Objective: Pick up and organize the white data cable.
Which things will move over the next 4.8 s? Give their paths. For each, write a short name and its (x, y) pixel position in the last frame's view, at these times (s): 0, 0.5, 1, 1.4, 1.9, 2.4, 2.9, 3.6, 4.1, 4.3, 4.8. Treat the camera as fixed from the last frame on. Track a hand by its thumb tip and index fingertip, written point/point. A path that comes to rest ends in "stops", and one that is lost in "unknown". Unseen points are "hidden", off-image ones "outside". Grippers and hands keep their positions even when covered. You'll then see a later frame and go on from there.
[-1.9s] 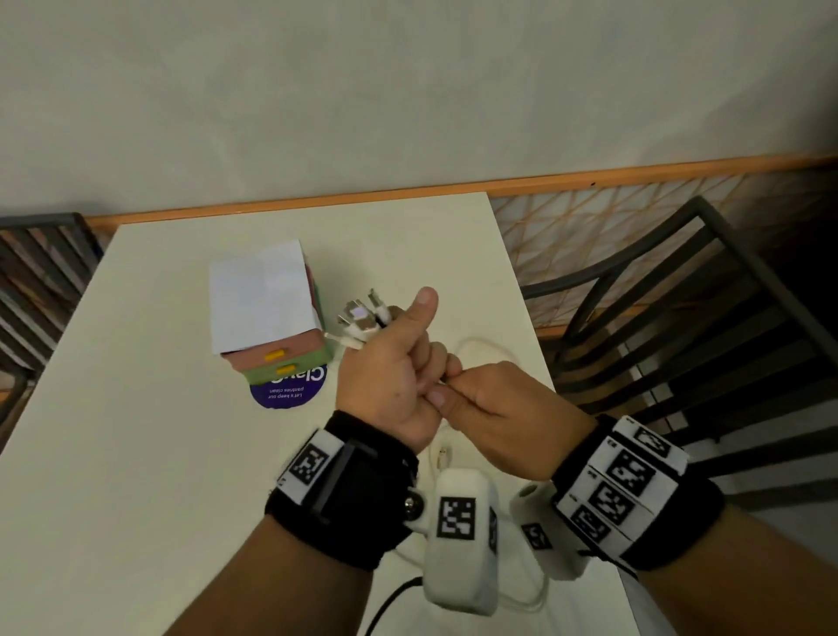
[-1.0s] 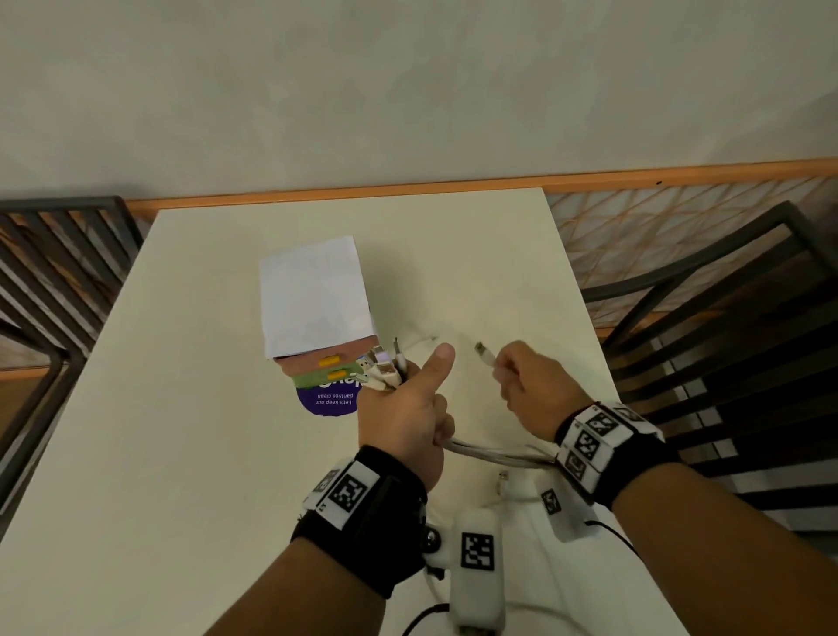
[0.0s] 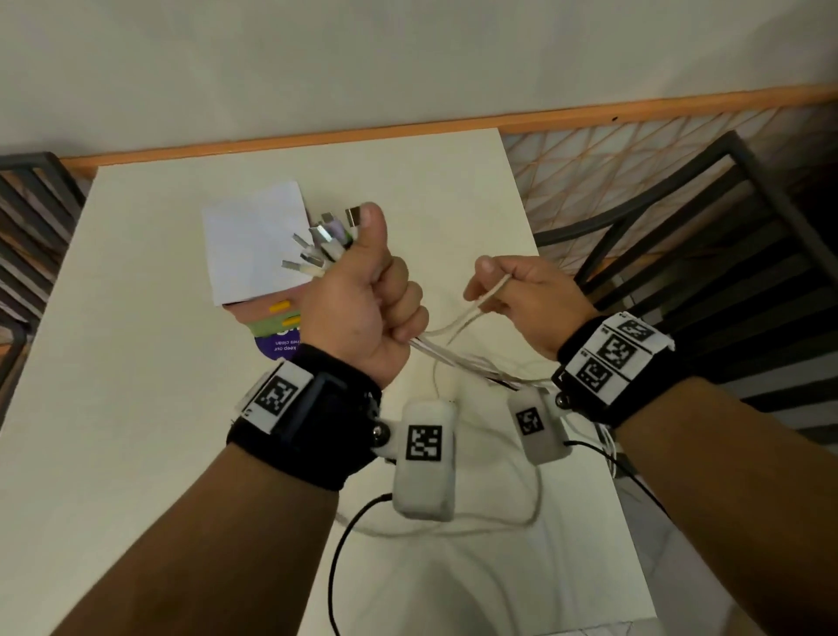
bundle of data cables: (338, 243) (335, 255) (337, 257) (368, 261) (465, 240) (639, 209) (650, 201) (622, 203) (552, 167) (509, 211) (488, 352)
white data cable: (471, 312) (457, 319) (458, 329) (488, 346) (590, 312) (745, 318) (825, 236) (771, 253) hidden hidden hidden
left hand: (367, 206)/(356, 281) (388, 225)/(360, 288) (397, 232)/(367, 292) (429, 236)/(400, 293) (528, 220)/(487, 297) (722, 183)/(650, 269) (728, 183)/(662, 263) (690, 189)/(640, 270) (685, 146)/(620, 236) (662, 204)/(580, 263) (514, 224)/(460, 289)
right hand: (473, 261)/(466, 295) (449, 331)/(469, 329) (477, 395)/(484, 397) (489, 409)/(487, 401) (551, 331)/(550, 335) (721, 317)/(710, 314) outside/(821, 214) (770, 242)/(766, 236) (572, 361)/(555, 338) (516, 332)/(561, 363) (544, 366)/(571, 386)

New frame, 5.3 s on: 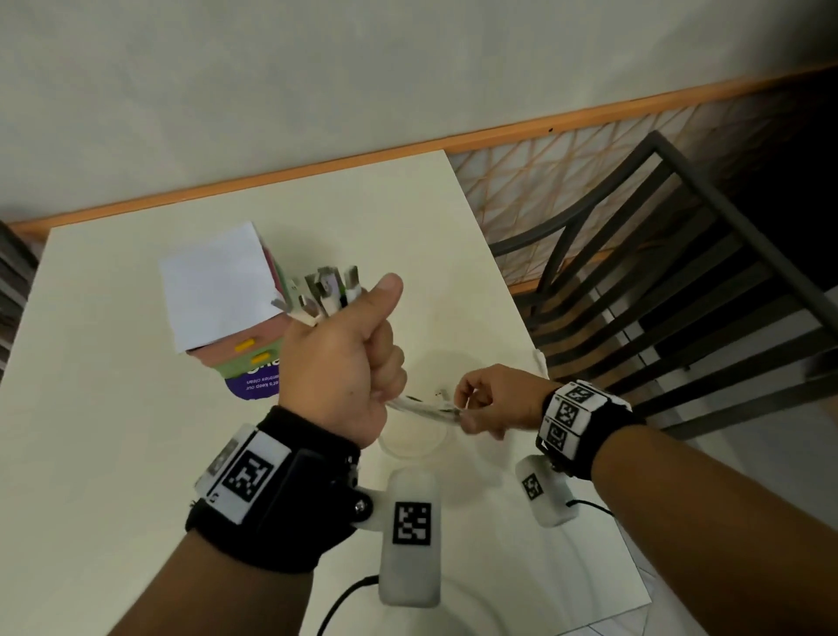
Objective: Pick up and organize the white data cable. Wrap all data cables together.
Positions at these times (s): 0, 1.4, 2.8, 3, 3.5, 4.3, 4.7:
bundle of data cables: (403, 401) (324, 327) (358, 318) (352, 319) (354, 336) (360, 337) (354, 316)
left hand: (399, 284)/(340, 331) (334, 282)/(349, 317) (314, 202)/(262, 255) (279, 193)/(223, 254) (287, 214)/(236, 276) (343, 237)/(286, 287) (303, 197)/(254, 259)
right hand: (448, 426)/(465, 417) (370, 368)/(370, 363) (466, 336)/(478, 352) (457, 342)/(486, 357) (492, 365)/(491, 372) (362, 336)/(392, 361) (451, 347)/(457, 344)

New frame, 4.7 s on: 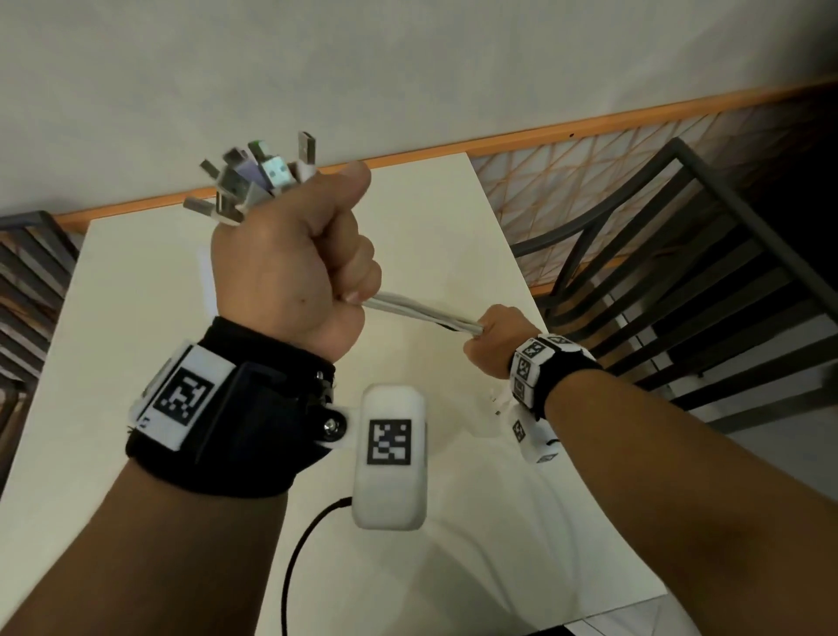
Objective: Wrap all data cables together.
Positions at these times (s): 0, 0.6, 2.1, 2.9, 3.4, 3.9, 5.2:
bundle of data cables: (390, 304) (398, 311) (404, 275) (414, 275) (405, 287) (367, 317) (348, 318)
left hand: (364, 188)/(327, 240) (365, 219)/(333, 248) (376, 165)/(362, 193) (410, 162)/(356, 193) (387, 182)/(354, 214) (349, 262)/(277, 264) (367, 277)/(365, 249)
right hand: (474, 341)/(480, 339) (510, 353)/(515, 359) (482, 370)/(496, 361) (493, 353)/(493, 351) (378, 311)/(385, 291) (395, 322)/(429, 350) (369, 369)/(364, 379)

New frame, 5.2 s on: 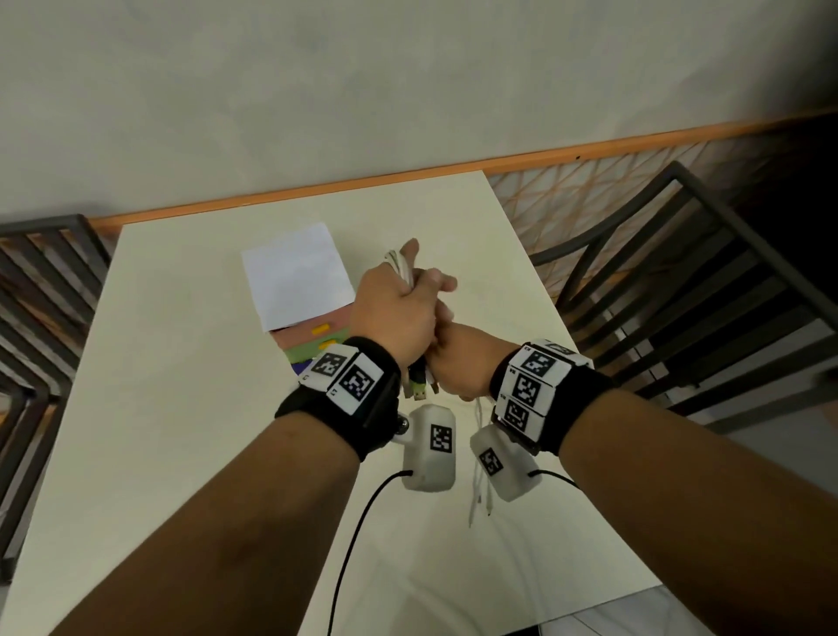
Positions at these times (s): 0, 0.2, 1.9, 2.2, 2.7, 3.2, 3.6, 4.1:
bundle of data cables: (406, 308) (407, 309) (426, 324) (423, 311) (439, 336) (456, 339) (433, 324) (400, 307)
left hand: (429, 269)/(423, 246) (437, 290)/(412, 252) (455, 272)/(486, 260) (458, 304)/(448, 249) (489, 329)/(462, 299) (491, 374)/(493, 375) (462, 277)/(498, 277) (430, 269)/(426, 251)
right hand: (425, 355)/(416, 366) (424, 361)/(418, 374) (436, 328)/(423, 316) (446, 367)/(440, 389) (457, 406)/(466, 414) (452, 273)/(450, 282) (445, 291)/(438, 297) (432, 362)/(427, 370)

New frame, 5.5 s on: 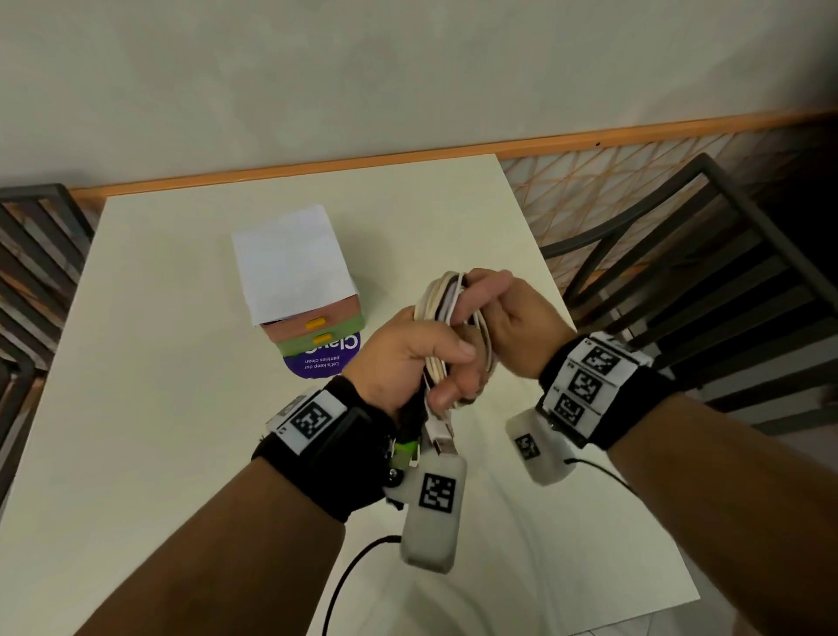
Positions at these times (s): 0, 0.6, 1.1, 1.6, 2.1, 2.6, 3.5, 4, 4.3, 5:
bundle of data cables: (446, 334) (426, 329) (409, 326) (407, 338) (406, 336) (406, 339) (436, 330) (426, 332) (431, 328) (450, 326)
left hand: (468, 355)/(511, 294) (459, 338)/(473, 276) (441, 299)/(435, 273) (416, 326)/(434, 294) (439, 332)/(434, 284) (431, 301)/(429, 284) (469, 348)/(451, 370) (453, 305)/(448, 342) (417, 297)/(423, 327) (435, 321)/(442, 342)
right hand: (465, 284)/(448, 308) (445, 283)/(425, 341) (435, 344)/(435, 392) (471, 408)/(450, 423) (440, 412)/(438, 426) (442, 399)/(444, 420) (441, 284)/(417, 303) (430, 282)/(424, 305) (438, 270)/(429, 296) (441, 256)/(460, 307)

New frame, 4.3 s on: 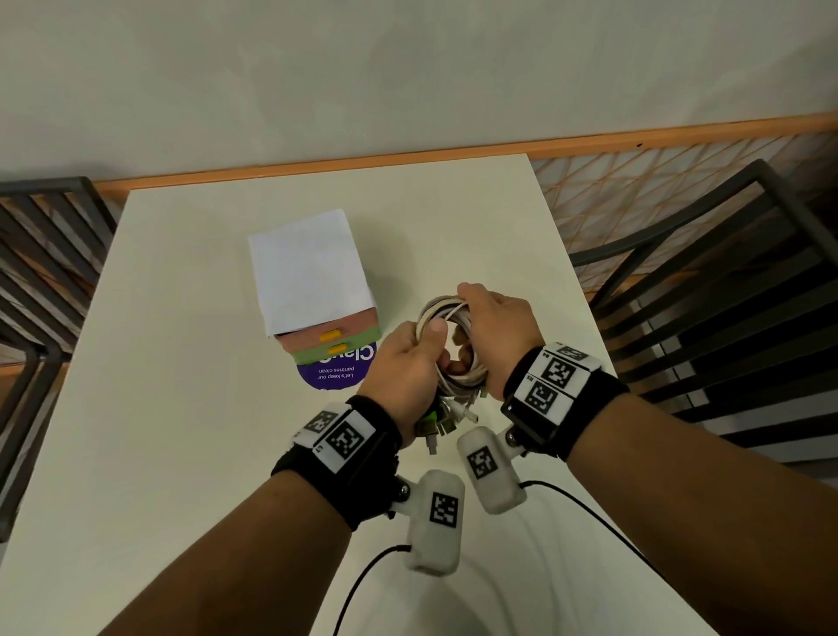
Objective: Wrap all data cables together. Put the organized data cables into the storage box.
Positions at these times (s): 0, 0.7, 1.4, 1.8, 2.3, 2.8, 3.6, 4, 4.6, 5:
bundle of data cables: (452, 351) (472, 350) (481, 338) (438, 341) (404, 355) (413, 339) (377, 350) (347, 378) (336, 374) (333, 374)
green storage box drawer: (337, 348) (337, 348) (337, 348) (337, 348) (330, 349) (342, 357) (282, 388) stops
left hand: (438, 318)/(443, 351) (456, 344)/(462, 365) (474, 357)/(472, 367) (382, 360)/(401, 367) (345, 347)/(353, 348) (354, 366)/(344, 361) (325, 347)/(355, 326) (329, 376)/(353, 393) (315, 361)/(317, 378) (331, 384)/(328, 381)
right hand: (461, 289)/(451, 316) (466, 274)/(483, 327) (469, 265)/(477, 309) (422, 277)/(448, 313) (394, 297)/(426, 335) (404, 274)/(432, 310) (363, 278)/(381, 316) (353, 313)/(357, 355) (355, 333)/(358, 344) (361, 339)/(370, 341)

